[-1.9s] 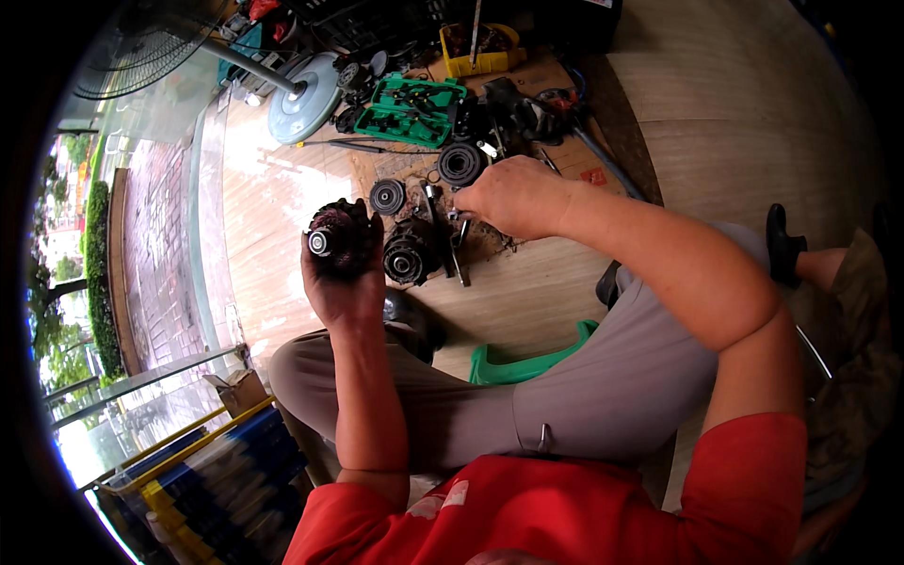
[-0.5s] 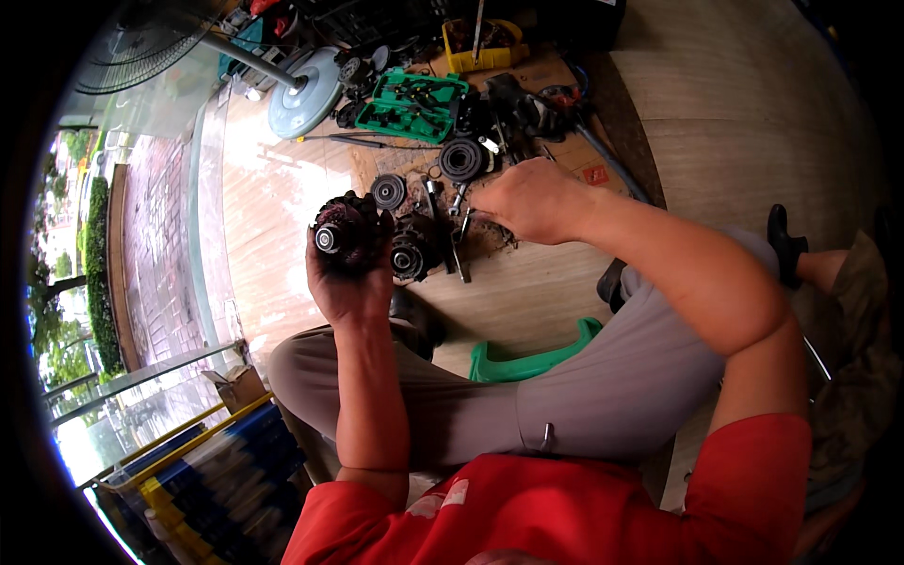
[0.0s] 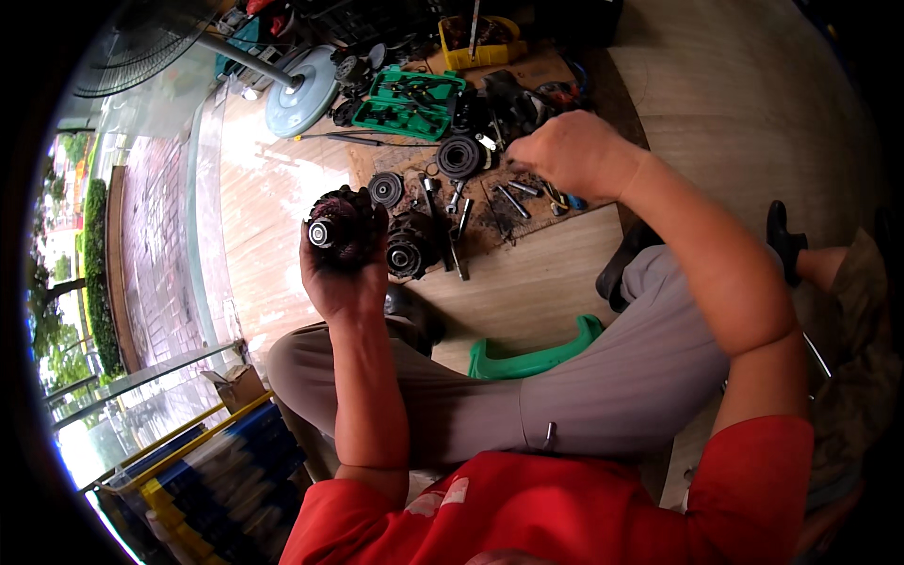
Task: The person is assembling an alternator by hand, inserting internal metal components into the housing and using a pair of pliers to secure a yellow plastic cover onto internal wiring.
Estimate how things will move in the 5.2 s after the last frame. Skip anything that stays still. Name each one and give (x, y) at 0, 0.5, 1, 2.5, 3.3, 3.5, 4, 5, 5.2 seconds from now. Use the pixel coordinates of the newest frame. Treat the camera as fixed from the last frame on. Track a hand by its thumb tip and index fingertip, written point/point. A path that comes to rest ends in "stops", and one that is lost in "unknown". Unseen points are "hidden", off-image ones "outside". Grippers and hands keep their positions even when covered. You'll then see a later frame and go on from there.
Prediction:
alternator rotor with copper windings: (345, 229) (338, 226) (380, 227) (429, 241) (431, 243) (448, 250) (467, 265) (432, 244) (391, 232)
left hand: (303, 228)/(325, 198) (303, 226)/(322, 197) (341, 220)/(366, 191) (386, 226)/(418, 204) (394, 224)/(425, 206) (418, 224)/(448, 217) (444, 235)/(472, 230) (404, 224)/(430, 212) (356, 219)/(382, 203)
right hand: (527, 163)/(529, 161) (591, 99)/(592, 94) (529, 224)/(518, 188) (479, 204)/(471, 186) (488, 186)/(478, 184) (497, 177)/(481, 176) (516, 105)/(496, 106) (505, 232)/(509, 227) (503, 235)/(502, 238)

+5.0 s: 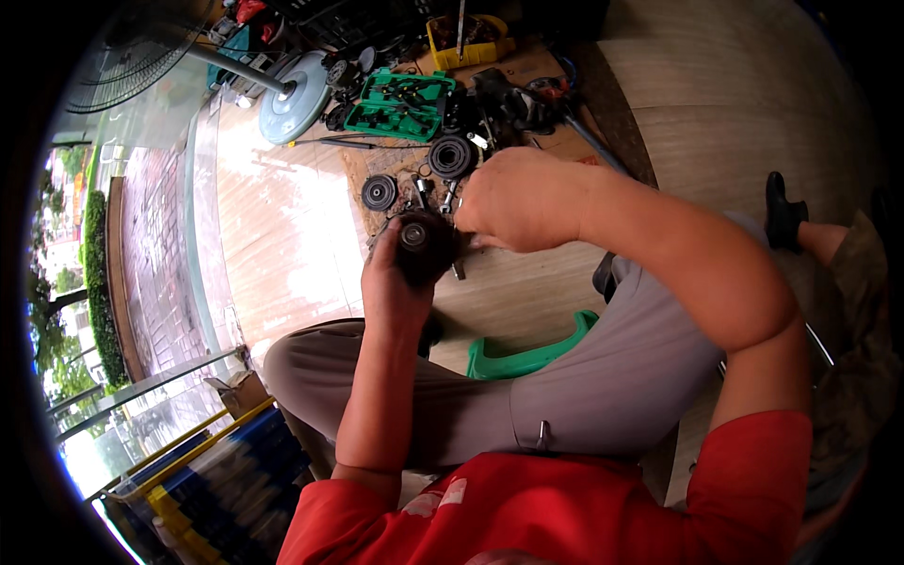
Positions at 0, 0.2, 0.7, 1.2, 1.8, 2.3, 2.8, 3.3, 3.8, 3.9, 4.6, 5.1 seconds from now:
alternator rotor with copper windings: (421, 244) (379, 234) (301, 237) (293, 241) (367, 226) (353, 234) (382, 238) (372, 236) (387, 237) (389, 237) (408, 242) (411, 245)
left hand: (392, 226)/(418, 212) (345, 222)/(370, 206) (266, 239)/(283, 210) (261, 246)/(277, 214) (325, 223)/(353, 190) (311, 231)/(342, 193) (339, 229)/(374, 195) (329, 231)/(374, 191) (338, 229)/(378, 193) (340, 229)/(379, 193) (366, 227)/(398, 201) (373, 227)/(401, 208)
right hand: (491, 229)/(494, 225) (489, 233)/(488, 235) (493, 158)/(499, 151) (602, 111)/(591, 90) (423, 239)/(437, 232) (439, 221)/(449, 215) (449, 239)/(456, 220) (434, 200)/(434, 193) (449, 204)/(434, 193) (453, 197)/(440, 190) (461, 219)/(416, 191) (462, 204)/(447, 193)

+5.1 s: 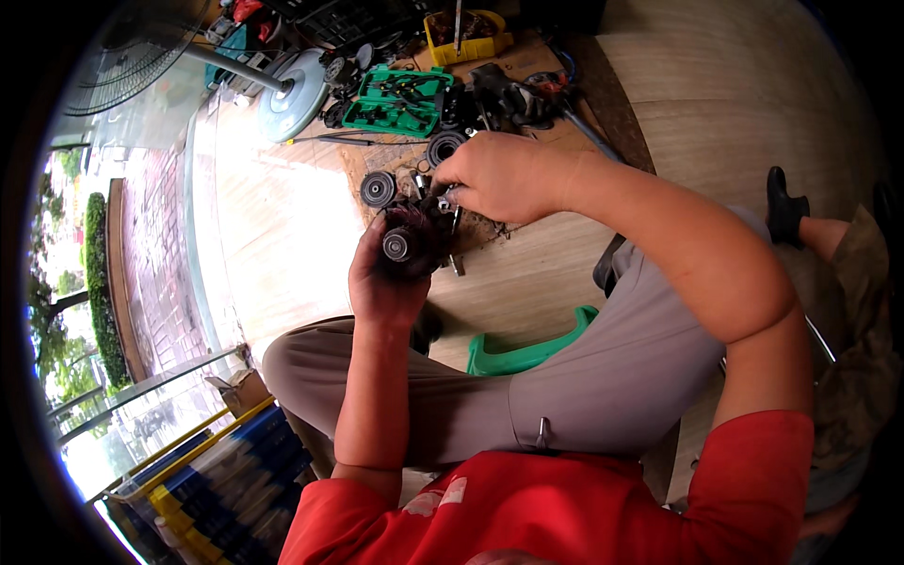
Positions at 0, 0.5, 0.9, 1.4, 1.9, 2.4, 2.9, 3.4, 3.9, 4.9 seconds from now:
alternator rotor with copper windings: (408, 242) (398, 234) (411, 234) (404, 233) (424, 234) (443, 244) (434, 233) (436, 264) (485, 245) (462, 236)
left hand: (370, 225)/(398, 205) (362, 221)/(390, 201) (372, 219)/(395, 202) (365, 220)/(389, 200) (388, 217)/(415, 198) (413, 215)/(444, 203) (399, 218)/(426, 198) (406, 253)/(421, 234) (459, 232)/(479, 222) (432, 241)/(448, 222)
right hand: (459, 200)/(443, 189) (442, 229)/(445, 220) (459, 226)/(458, 216) (442, 220)/(441, 215) (452, 202)/(458, 204) (455, 218)/(463, 213) (460, 217)/(464, 216) (492, 233)/(499, 224) (519, 147)/(524, 139) (550, 192)/(562, 159)

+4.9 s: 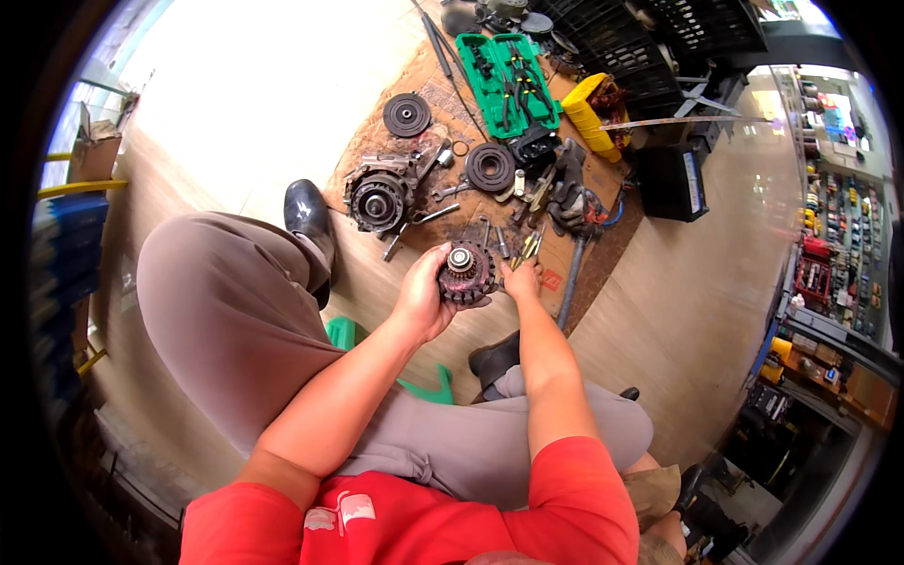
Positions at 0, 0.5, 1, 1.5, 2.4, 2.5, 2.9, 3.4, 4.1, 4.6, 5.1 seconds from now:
alternator rotor with copper windings: (465, 271) (468, 263) (454, 251) (454, 252) (458, 260) (457, 260) (460, 262) (460, 261) (446, 254) (446, 274) (432, 265)
yellow-handled pliers: (517, 261) (518, 263) (510, 334) (489, 309) (493, 301) (493, 300) (494, 301) (494, 298) (495, 284) (618, 278) (618, 299)
left hand: (435, 245)/(464, 247) (436, 241)/(466, 236) (424, 218)/(456, 215) (409, 209)/(453, 211) (411, 214)/(456, 212) (413, 215)/(457, 211) (415, 217)/(456, 211) (417, 217)/(454, 211) (412, 215)/(439, 213) (448, 243)/(444, 242) (431, 237)/(424, 246)
right hand: (504, 265)/(535, 255) (512, 253)/(526, 257) (512, 329)/(498, 328) (489, 317)/(475, 320) (484, 317)/(498, 303) (484, 318)/(498, 303) (484, 318)/(499, 310) (484, 314)/(498, 313) (490, 299)/(499, 305) (608, 295)/(614, 279) (605, 319)/(627, 294)

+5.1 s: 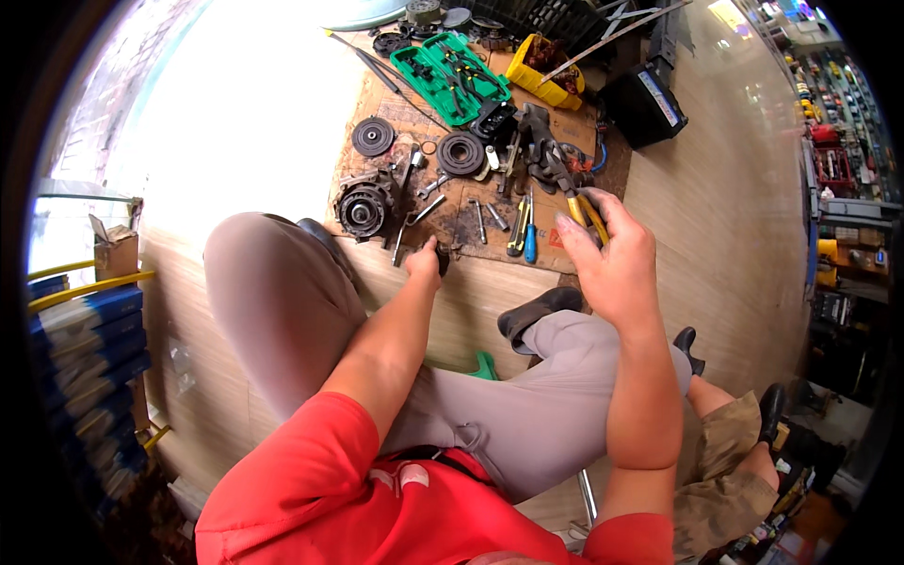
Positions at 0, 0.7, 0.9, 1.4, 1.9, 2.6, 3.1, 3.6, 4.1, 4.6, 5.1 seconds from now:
alternator rotor with copper windings: (438, 258) (424, 238) stops
yellow-handled pliers: (579, 206) (510, 227) (503, 230) (515, 230) stops
left hand: (432, 235)/(430, 246) (413, 222)/(402, 226) (413, 229)/(404, 234) (412, 248)/(405, 251) (412, 250)/(400, 252) (426, 41)/(435, 43) outside outside (239, 12)/outside (500, 31)/(516, 29) (497, 15)/(516, 22)
right hand: (561, 223)/(582, 196) (503, 236)/(523, 227) (500, 241)/(515, 229) (452, 200)/(461, 193) (417, 204)/(418, 205) (495, 150)/(492, 141) (620, 155)/(619, 148) (692, 143)/(690, 131) (697, 188)/(705, 173) (529, 96)/(533, 72) (528, 76)/(523, 76)

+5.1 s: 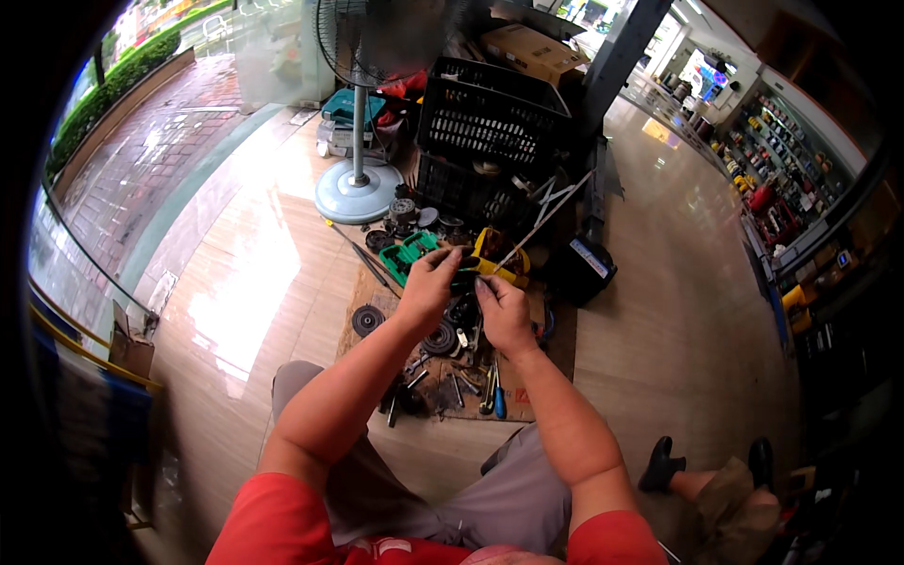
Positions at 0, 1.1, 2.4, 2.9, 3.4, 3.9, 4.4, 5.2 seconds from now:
left hand: (458, 249)/(469, 249) (460, 253)/(466, 255) (466, 262)/(467, 263) (429, 246)/(438, 246) (449, 258)/(453, 261) (464, 284)/(463, 290) (453, 300)/(448, 300) (461, 275)/(468, 280)
right hand: (478, 285)/(476, 283) (471, 299)/(469, 297) (466, 304)/(465, 289) (447, 315)/(448, 318) (450, 313)/(453, 310) (467, 312)/(476, 308) (473, 302)/(479, 303) (466, 302)/(465, 294)

